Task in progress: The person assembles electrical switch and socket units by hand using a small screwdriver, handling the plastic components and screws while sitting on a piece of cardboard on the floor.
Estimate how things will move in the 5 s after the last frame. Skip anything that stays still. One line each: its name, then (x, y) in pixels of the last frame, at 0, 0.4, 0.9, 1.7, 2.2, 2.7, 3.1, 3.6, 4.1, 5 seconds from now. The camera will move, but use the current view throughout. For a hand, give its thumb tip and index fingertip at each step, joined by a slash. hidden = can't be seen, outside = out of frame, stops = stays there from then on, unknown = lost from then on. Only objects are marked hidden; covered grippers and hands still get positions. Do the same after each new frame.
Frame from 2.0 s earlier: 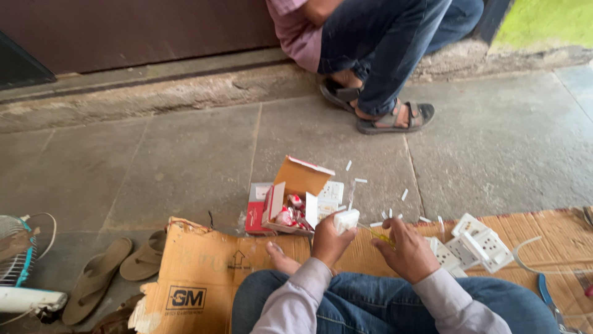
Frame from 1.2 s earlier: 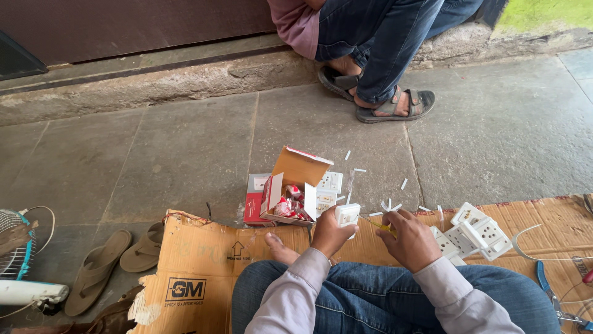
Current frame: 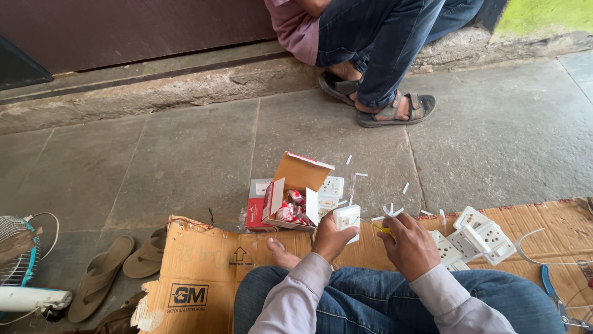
right hand: (380, 233)/(386, 226) (376, 237)/(387, 228) (377, 239)/(380, 240) (378, 234)/(379, 224) (377, 233)/(378, 222) (375, 234)/(378, 229) (373, 234)/(379, 228) (369, 237)/(379, 230) (372, 237)/(378, 230) (376, 231)/(378, 233)

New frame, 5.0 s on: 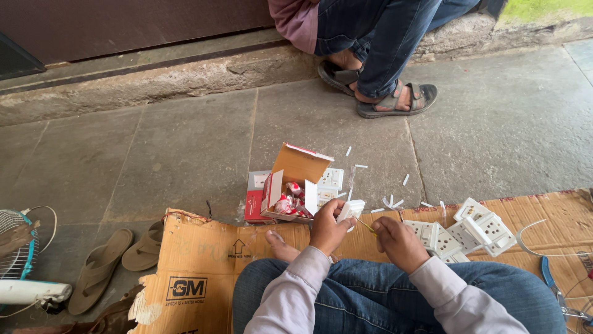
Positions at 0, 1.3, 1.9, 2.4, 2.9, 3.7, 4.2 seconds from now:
yellow-handled small screwdriver: (373, 230) (388, 205) (384, 207) (390, 206) (393, 207) (389, 203) (390, 203)
white switch and socket unit: (351, 212) (354, 213) (373, 219) stops
left hand: (354, 220)/(347, 208) (352, 211)/(348, 203) (357, 215)/(365, 206) (358, 215)/(361, 205) (353, 215)/(351, 203) (360, 215)/(360, 203) (351, 217)/(352, 195)
right hand: (375, 226)/(377, 228) (389, 212)/(384, 215) (385, 210)/(378, 214) (386, 208)/(381, 211) (382, 209)/(383, 208) (384, 210)/(377, 211) (382, 208)/(379, 206)

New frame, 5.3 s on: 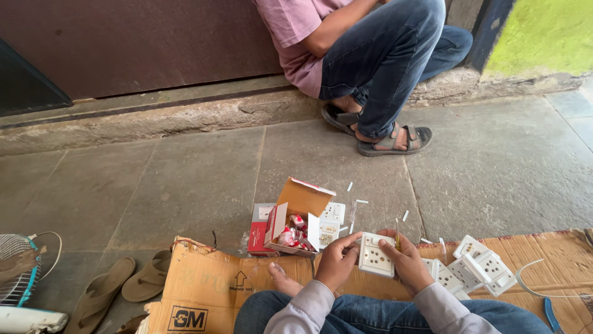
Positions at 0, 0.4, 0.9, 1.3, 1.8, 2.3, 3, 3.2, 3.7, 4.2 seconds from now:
yellow-handled small screwdriver: (397, 239) (383, 249) (385, 251) (385, 249) (423, 238) (443, 252) (390, 237) (390, 243) (383, 252) (381, 254)
white switch and socket unit: (377, 254) (370, 260) (371, 263) (371, 262) (416, 251) (448, 275) (442, 272) stops
white switch and socket unit: (328, 233) (328, 233) (328, 233) (328, 233) (328, 233) (328, 229) (360, 237) (356, 252) (354, 258) (351, 258)
left hand: (357, 249)/(361, 234) (357, 258)/(355, 241) (352, 255)/(355, 246) (353, 254)/(355, 243) (344, 253)/(336, 242) (335, 238)/(335, 239) (338, 246)/(353, 231) (347, 251)/(351, 230) (356, 245)/(359, 240) (359, 248)/(360, 242)
right hand: (382, 242)/(378, 237) (371, 255)/(377, 241) (372, 254)/(374, 245) (372, 254)/(374, 245) (421, 251)/(422, 235) (437, 267)/(436, 248) (379, 243)/(373, 235) (374, 249)/(369, 243) (369, 255)/(365, 235) (369, 256)/(368, 236)

